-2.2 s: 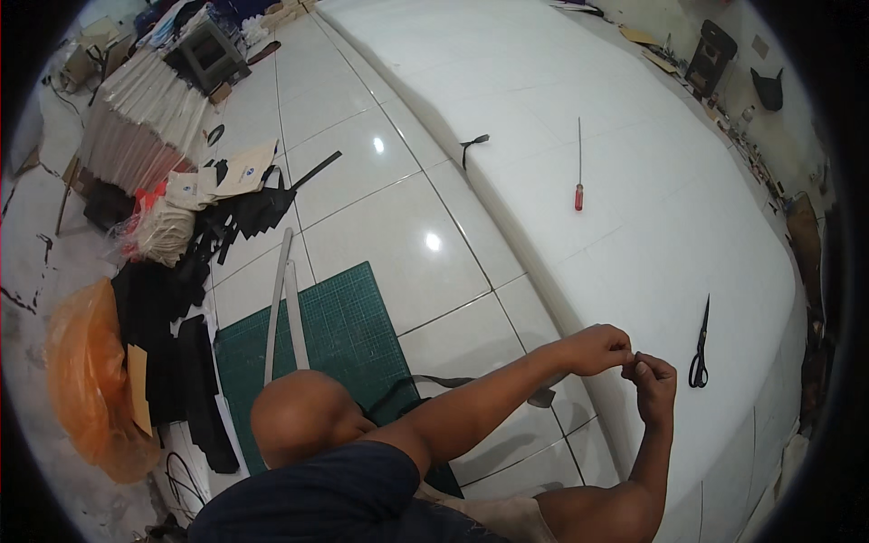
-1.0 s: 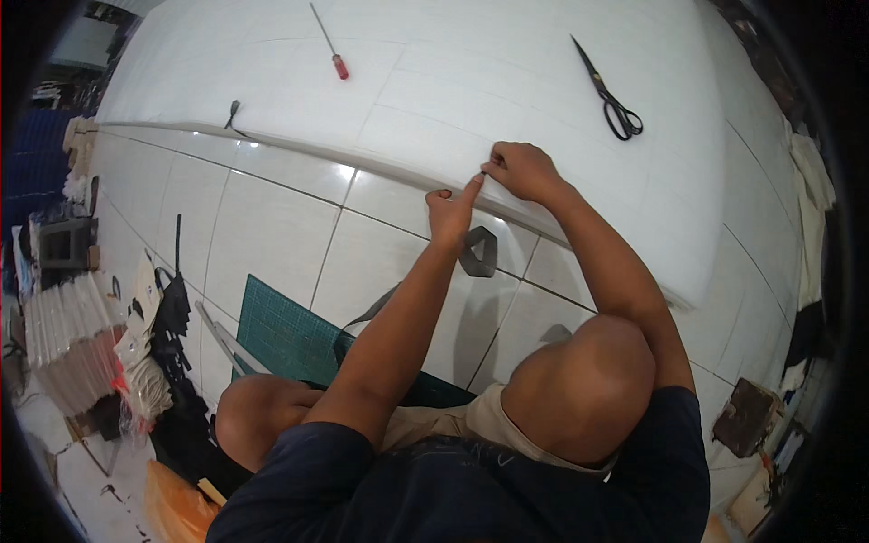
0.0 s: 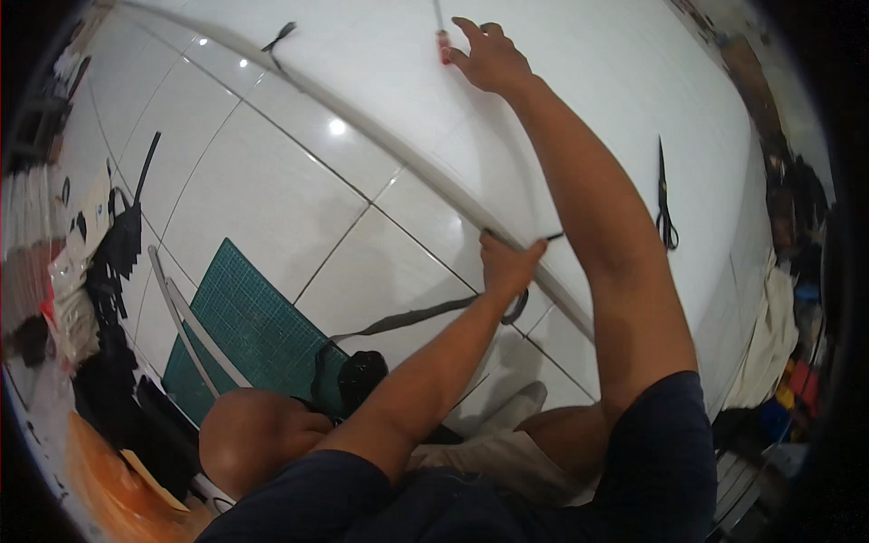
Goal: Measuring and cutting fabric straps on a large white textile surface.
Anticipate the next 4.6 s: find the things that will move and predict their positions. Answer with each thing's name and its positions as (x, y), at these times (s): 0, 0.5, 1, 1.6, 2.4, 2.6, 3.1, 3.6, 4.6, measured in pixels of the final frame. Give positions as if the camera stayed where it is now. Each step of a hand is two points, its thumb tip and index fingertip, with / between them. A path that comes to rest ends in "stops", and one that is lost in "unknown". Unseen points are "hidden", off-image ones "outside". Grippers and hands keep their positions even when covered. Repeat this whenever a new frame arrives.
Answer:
long red-handled screwdriver: (440, 24) (597, 95) (638, 332) (624, 328) (597, 243) (600, 243) (600, 228) (681, 154) (630, 239)
long grey fabric strap: (455, 305) (449, 303) (448, 303) (446, 303) (426, 308) (419, 310) (541, 247) (453, 276) (457, 305)
left hand: (539, 242)/(483, 232) (540, 240)/(486, 229) (542, 240)/(487, 228) (541, 240)/(486, 228) (532, 222)/(486, 225) (522, 213)/(492, 215) (560, 207)/(511, 200) (474, 211)/(438, 201) (475, 258)/(472, 247)
right hand: (445, 52)/(459, 31) (617, 135)/(616, 122) (675, 402)/(677, 377) (659, 393)/(661, 367) (639, 251)/(640, 243) (636, 250)/(638, 243) (635, 235)/(638, 230) (717, 227)/(712, 211) (498, 257)/(489, 264)

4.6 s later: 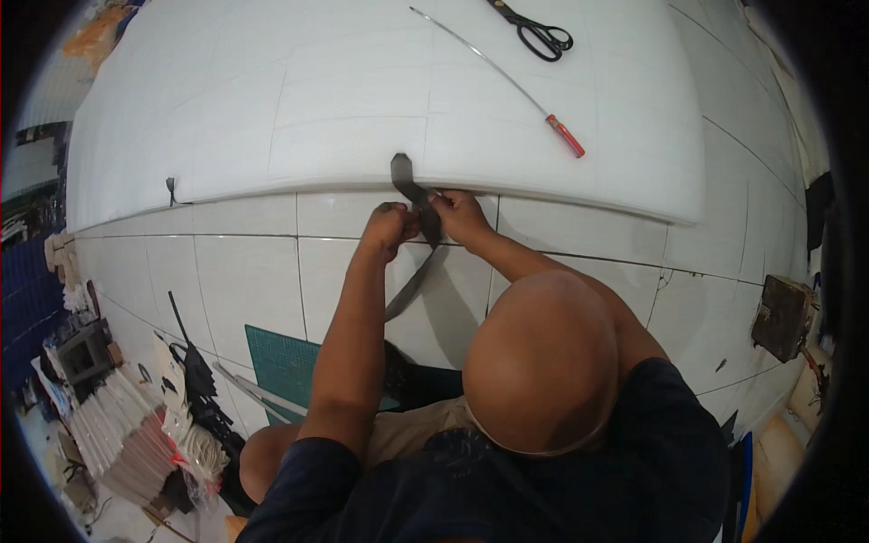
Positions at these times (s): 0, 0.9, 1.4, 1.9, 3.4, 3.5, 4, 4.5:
long grey fabric strap: (426, 261) (392, 263) (391, 262) (381, 236) (392, 280) (379, 257) (393, 281) (377, 277)
left hand: (410, 212)/(407, 205) (385, 163)/(383, 158) (404, 168)/(405, 167) (407, 163)/(401, 169) (388, 166)/(382, 174) (398, 159)/(401, 160) (385, 171)/(386, 172) (380, 168)/(370, 166)
right hand: (428, 198)/(430, 207) (435, 224)/(437, 219) (399, 159)/(396, 155) (418, 162)/(402, 161) (427, 176)/(431, 170) (416, 186)/(418, 179) (394, 173)/(383, 167) (390, 173)/(392, 165)

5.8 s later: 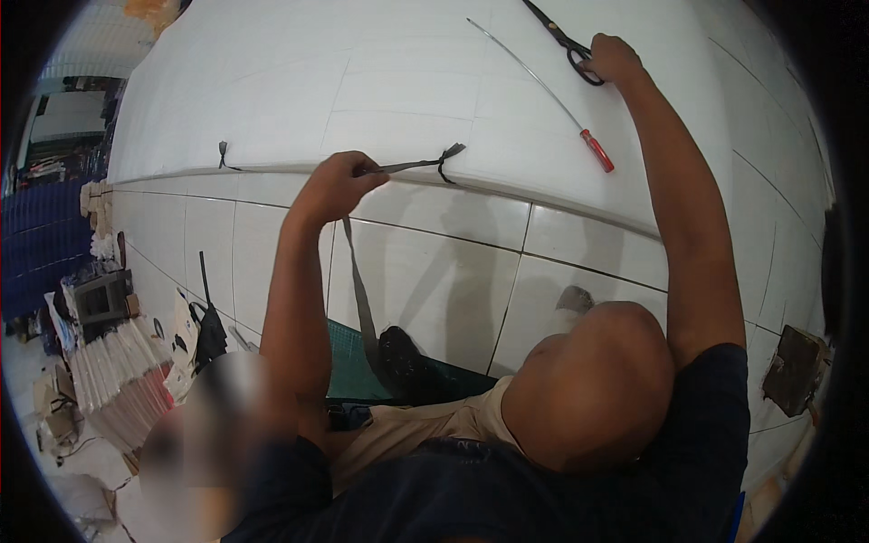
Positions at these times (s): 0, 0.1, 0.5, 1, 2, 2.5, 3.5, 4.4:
long red-handled screwdriver: (553, 96) (553, 96) (553, 96) (553, 96) (553, 96) (578, 119) (633, 145) (623, 152)
black tailor scissors: (569, 43) (569, 46) (607, 97) (513, 181) (622, 80) (643, 99) stops
long grey fabric strap: (354, 265) (352, 262) (340, 278) (345, 277) (445, 281) (543, 311) (619, 277) (595, 280)
left hand: (384, 176)/(373, 176) (370, 172)/(362, 170) (349, 151)/(346, 144) (350, 148)/(347, 142) (402, 207)/(424, 208) (519, 194)/(527, 201) (610, 205)/(615, 212) (647, 210)/(639, 215)
right hand: (583, 61)/(600, 54) (584, 69)/(602, 63) (606, 118)/(641, 132) (554, 217)/(581, 177) (626, 114)/(638, 103) (619, 159)/(626, 148) (644, 207)/(628, 180) (662, 195)/(663, 192)

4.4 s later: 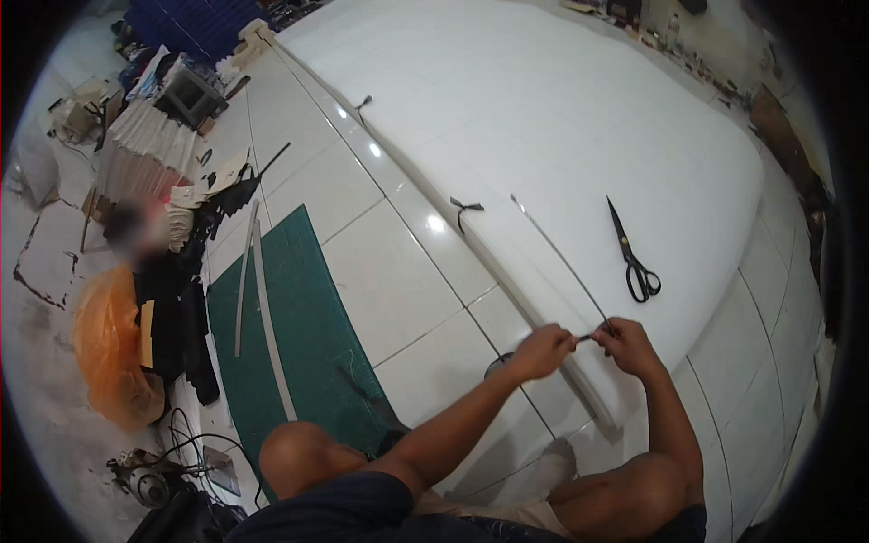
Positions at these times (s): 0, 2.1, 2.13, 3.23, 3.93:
long red-handled screwdriver: (580, 281) (731, 366) (724, 351) (660, 70) outside
black tailor scissors: (630, 258) (630, 258) (630, 258) (694, 199) outside
long grey fabric strap: (500, 361) (280, 440) (292, 437) (265, 261) hidden
left hand: (574, 341)/(568, 347) (210, 491)/(221, 491) (241, 509)/(250, 502) (241, 263)/(249, 293) (155, 237)/(156, 243)
right hand: (592, 336)/(597, 338) (689, 438)/(690, 457) (686, 426)/(686, 449) (679, 162)/(695, 163) outside

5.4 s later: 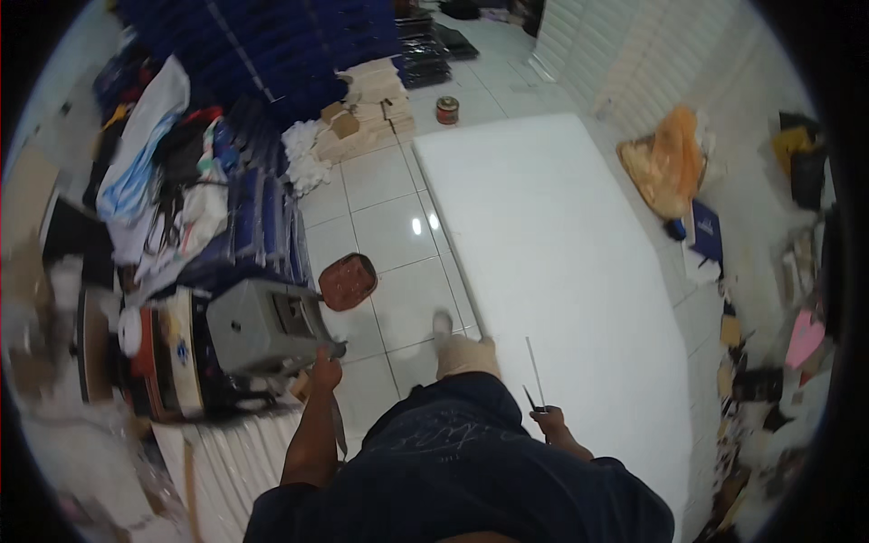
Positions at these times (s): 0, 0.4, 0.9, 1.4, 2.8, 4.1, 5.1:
long red-handled screwdriver: (538, 384) (515, 218) (400, 84) (398, 66) (366, 93) (396, 28) (552, 35)
black tailor scissors: (536, 409) (512, 241) (390, 89) (380, 65) (392, 106) (414, 28) (540, 22)
long grey fabric strap: (335, 407) (359, 224) (390, 104) (400, 70) (394, 107) (417, 35) (542, 30)
red-orange tin can: (447, 110) (447, 110) (447, 110) (447, 110) (455, 126) (489, 160) (489, 160)
left hand: (335, 359)/(332, 355) (370, 230)/(374, 231) (388, 116)/(388, 114) (385, 72)/(379, 81) (376, 97)/(372, 103) (412, 33)/(408, 41) (538, 25)/(534, 31)
right hand: (531, 413)/(536, 411) (510, 252)/(514, 254) (386, 88)/(391, 97) (401, 69)/(402, 76) (465, 126)/(471, 131) (404, 39)/(410, 43) (530, 27)/(530, 34)

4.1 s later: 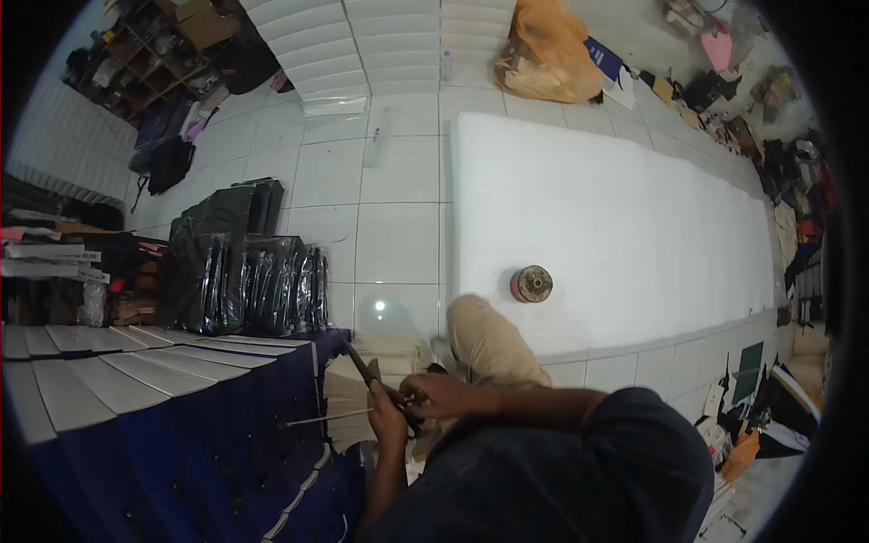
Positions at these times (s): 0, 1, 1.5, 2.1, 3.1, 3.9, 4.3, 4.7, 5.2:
long red-handled screwdriver: (346, 414) (421, 70) (474, 78) (530, 171) (515, 132) (505, 127) (481, 130) (481, 126) (483, 122)
black tailor scissors: (376, 384) (416, 41) (485, 25) (507, 141) (493, 108) stops
long grey fabric strap: (373, 369) (400, 79) (469, 59) (459, 81) (483, 98) (484, 109) stops
left hand: (375, 383)/(394, 395) (390, 78)/(400, 95) (471, 57)/(467, 70) (470, 68)/(469, 72) (487, 122)/(485, 124) (483, 137)/(477, 141) stops
right hand: (412, 414)/(407, 393) (407, 101)/(417, 111) (439, 79)/(454, 87) (495, 166)/(498, 177) (492, 125)/(491, 129) (485, 135)/(497, 135) (475, 136)/(481, 135) (477, 131)/(482, 131) (479, 127)/(484, 128)

